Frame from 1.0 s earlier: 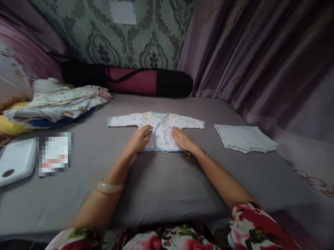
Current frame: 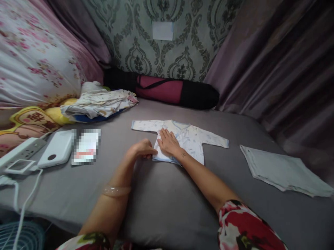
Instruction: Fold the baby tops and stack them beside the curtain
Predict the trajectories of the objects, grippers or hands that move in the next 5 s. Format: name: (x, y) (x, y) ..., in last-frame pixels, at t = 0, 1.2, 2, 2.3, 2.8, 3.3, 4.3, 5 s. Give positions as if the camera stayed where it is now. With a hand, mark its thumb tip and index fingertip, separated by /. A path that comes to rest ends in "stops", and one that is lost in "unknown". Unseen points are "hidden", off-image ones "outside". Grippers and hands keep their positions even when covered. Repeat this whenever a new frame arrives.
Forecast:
left hand: (156, 153)/(151, 157) (156, 134)/(154, 137) (161, 137)/(159, 140) (161, 137)/(160, 138) (177, 155)/(178, 145) (156, 155)/(149, 160) (152, 157)/(144, 160) (175, 162)/(174, 162)
right hand: (158, 140)/(160, 131) (170, 123)/(174, 118) (177, 131)/(184, 126) (169, 140)/(174, 133) (188, 148)/(187, 140) (201, 164)/(206, 174) (208, 168)/(211, 173) (182, 159)/(178, 157)

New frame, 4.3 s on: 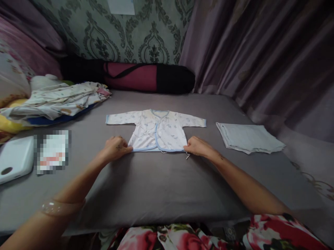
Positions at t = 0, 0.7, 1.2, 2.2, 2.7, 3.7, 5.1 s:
left hand: (132, 148)/(124, 153) (155, 149)/(155, 149) (150, 143)/(152, 147) (166, 135)/(165, 127) (165, 127)/(168, 122) (186, 150)/(185, 152) (198, 167)/(194, 151)
right hand: (187, 148)/(190, 152) (162, 145)/(159, 144) (160, 143)/(156, 146) (168, 135)/(170, 128) (204, 117)/(205, 118) (205, 119)/(204, 121) (189, 114)/(192, 110)

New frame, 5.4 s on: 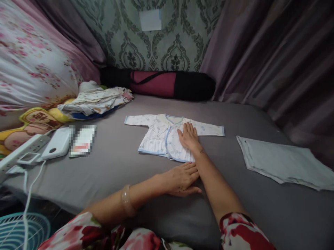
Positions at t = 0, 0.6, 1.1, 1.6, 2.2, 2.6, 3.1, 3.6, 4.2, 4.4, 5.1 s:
left hand: (203, 193)/(204, 179) (170, 136)/(172, 133) (186, 129)/(192, 124) (194, 129)/(192, 122) (197, 135)/(194, 121) (187, 120)/(184, 115) (175, 123)/(176, 117) (171, 120)/(176, 115) (168, 122)/(170, 121) (159, 118)/(160, 116) (137, 116)/(138, 116)
right hand: (178, 130)/(184, 123) (202, 123)/(203, 119) (218, 129)/(222, 130) (222, 125)/(221, 124) (206, 112)/(206, 112) (196, 113)/(192, 112) (209, 112)/(200, 111) (184, 126)/(190, 120) (184, 124)/(191, 120) (180, 122)/(187, 118) (169, 122)/(173, 117)

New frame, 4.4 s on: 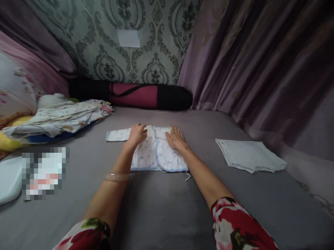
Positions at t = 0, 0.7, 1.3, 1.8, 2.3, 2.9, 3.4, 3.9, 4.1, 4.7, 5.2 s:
left hand: (146, 130)/(146, 128) (121, 130)/(122, 130) (114, 134)/(107, 135) (110, 128)/(109, 130) (115, 121)/(116, 120) (139, 116)/(143, 120) (139, 130)/(141, 122) (143, 135)/(145, 127) (141, 131)/(141, 124) (151, 135)/(149, 129) (148, 136)/(147, 130)
right hand: (167, 132)/(173, 127) (156, 134)/(159, 128) (142, 133)/(145, 127) (139, 130)/(140, 129) (135, 139)/(140, 127) (160, 123)/(154, 128) (161, 132)/(158, 126) (165, 135)/(165, 124) (166, 135)/(166, 124) (153, 136)/(153, 129) (157, 132)/(156, 128)

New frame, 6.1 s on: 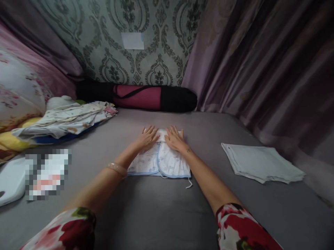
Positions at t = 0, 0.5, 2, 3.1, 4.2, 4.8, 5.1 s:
left hand: (159, 137)/(157, 130) (153, 138)/(151, 131) (172, 175)/(170, 176) (166, 169)/(166, 154) (131, 176)/(136, 175) (133, 169)/(139, 165) (136, 150)/(140, 148)
right hand: (165, 136)/(165, 130) (164, 138)/(163, 131) (185, 181)/(185, 185) (174, 170)/(171, 157) (193, 178)/(182, 175) (189, 172)/(181, 167) (187, 154)/(181, 149)

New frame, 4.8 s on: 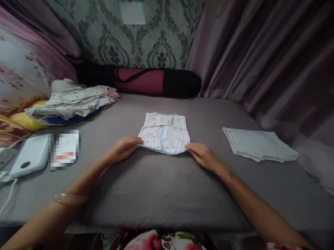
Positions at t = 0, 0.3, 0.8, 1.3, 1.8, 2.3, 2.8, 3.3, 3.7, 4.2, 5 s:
white baby top with blue trim: (164, 133) (165, 128) (165, 121) stops
left hand: (139, 146)/(144, 144) (141, 130)/(145, 129) (146, 114)/(150, 113) (148, 113)/(148, 114) (151, 112)/(149, 110) (164, 122)/(163, 116) (165, 123)/(163, 117) (165, 118)/(165, 113) (164, 121)/(165, 115) (161, 119)/(160, 113) (157, 118)/(155, 113)
right hand: (190, 151)/(183, 147) (190, 135)/(183, 131) (186, 116)/(182, 113) (185, 116)/(184, 114) (185, 115)/(184, 113) (166, 124)/(164, 116) (166, 125)/(165, 117) (168, 118)/(167, 111) (166, 121)/(166, 115) (171, 120)/(171, 113) (176, 119)/(177, 113)

